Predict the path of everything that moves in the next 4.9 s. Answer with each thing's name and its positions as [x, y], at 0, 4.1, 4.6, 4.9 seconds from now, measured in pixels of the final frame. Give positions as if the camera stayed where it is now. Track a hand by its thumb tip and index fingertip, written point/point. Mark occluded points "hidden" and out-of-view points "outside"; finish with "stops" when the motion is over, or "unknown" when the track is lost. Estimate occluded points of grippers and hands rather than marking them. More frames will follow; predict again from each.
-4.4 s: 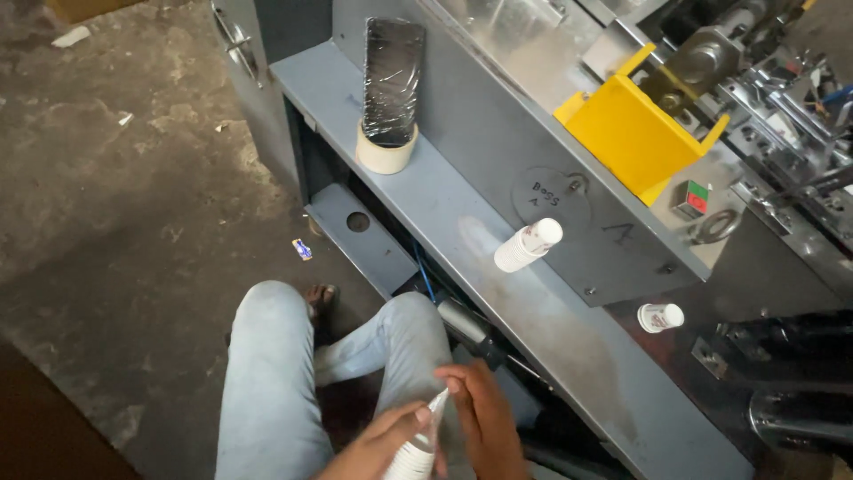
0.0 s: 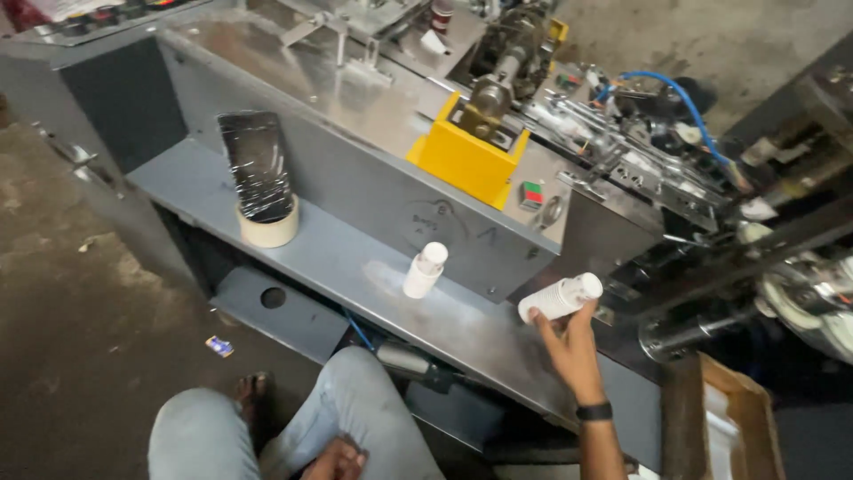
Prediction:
stack of white paper cups: [560, 299] [455, 296] stops
left hand: [354, 465]/[347, 467] [444, 444]/[449, 439] [319, 439]/[335, 430] [345, 444]/[349, 449]

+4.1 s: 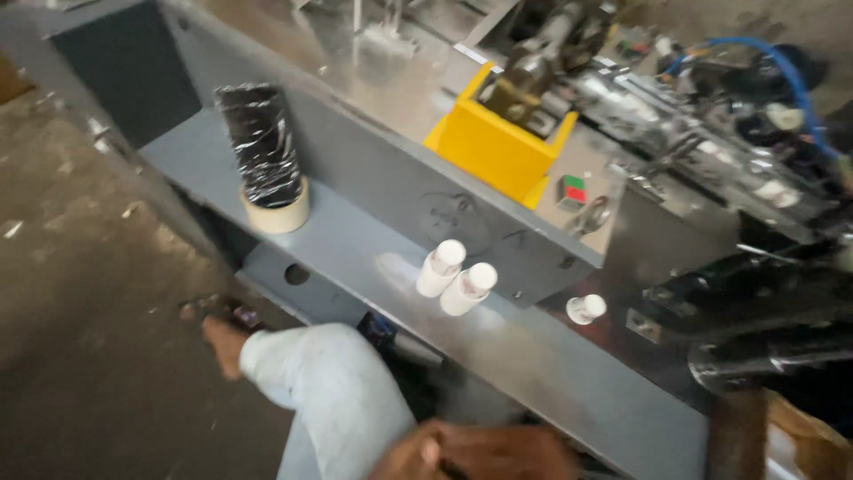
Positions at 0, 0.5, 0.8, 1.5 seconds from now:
clear plastic sleeve: hidden [350, 443] [339, 444] [424, 432]
left hand: [443, 442]/[450, 436] [306, 431]/[326, 421] [334, 437]/[338, 443] [389, 468]/[384, 468]

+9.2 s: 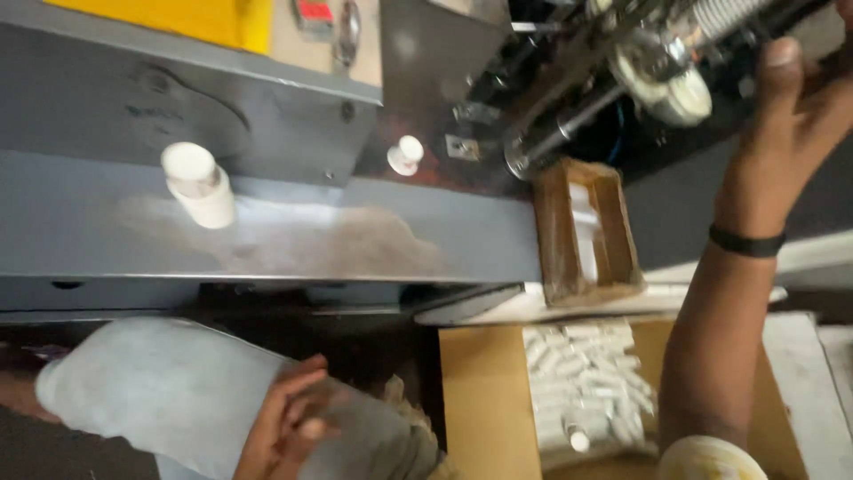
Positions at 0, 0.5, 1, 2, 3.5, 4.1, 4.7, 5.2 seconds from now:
stack of white paper cups: [199, 185] [199, 185] [199, 185] [199, 185] [281, 201] stops
stack of white paper cups: hidden hidden hidden [431, 145] [327, 212] stops
left hand: [328, 437]/[328, 409] [340, 398]/[351, 387] [325, 391]/[341, 374] [327, 395]/[343, 382] [281, 256]/[240, 210] [283, 254]/[248, 211] [264, 256]/[219, 219] [222, 316]/[199, 328]
right hand: [783, 72]/[829, 22] outside unknown

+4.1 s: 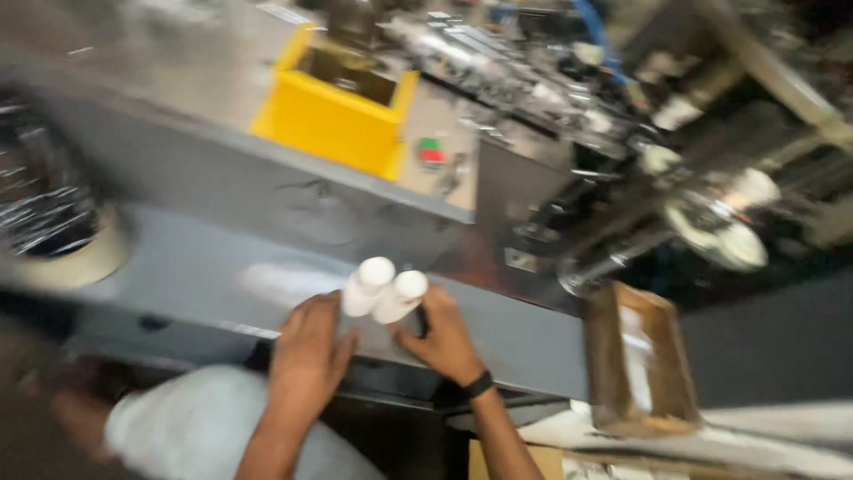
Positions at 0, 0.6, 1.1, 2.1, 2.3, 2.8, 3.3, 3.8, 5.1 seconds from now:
short stack of white paper cups: [746, 193] [746, 193] [751, 191] [413, 294] [418, 286] [413, 287] [468, 261] stops
left hand: [357, 334]/[339, 294] [344, 334]/[319, 298] [293, 382]/[271, 390] [278, 398]/[262, 408] [279, 397]/[264, 411] [278, 397]/[265, 405] [280, 397]/[265, 403] [286, 394]/[268, 403] [289, 387]/[272, 396]
right hand: [394, 329]/[406, 290] [422, 321]/[423, 282] [749, 198]/[812, 184] [409, 314]/[416, 261] [410, 302]/[429, 246] [406, 306]/[424, 250] [470, 264]/[497, 245] [636, 317]/[657, 305] unknown

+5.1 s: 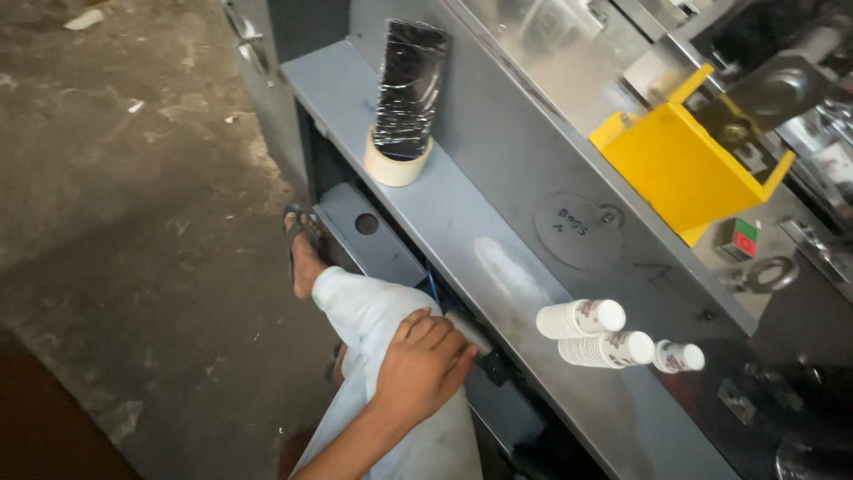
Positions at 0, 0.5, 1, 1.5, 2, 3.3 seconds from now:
clear plastic sleeve: hidden hidden hidden [441, 452] [449, 459] [435, 474]
left hand: [474, 355]/[458, 352] [472, 355]/[459, 348] [475, 357]/[461, 348] [390, 438]/[383, 373] [387, 408]/[396, 391] outside

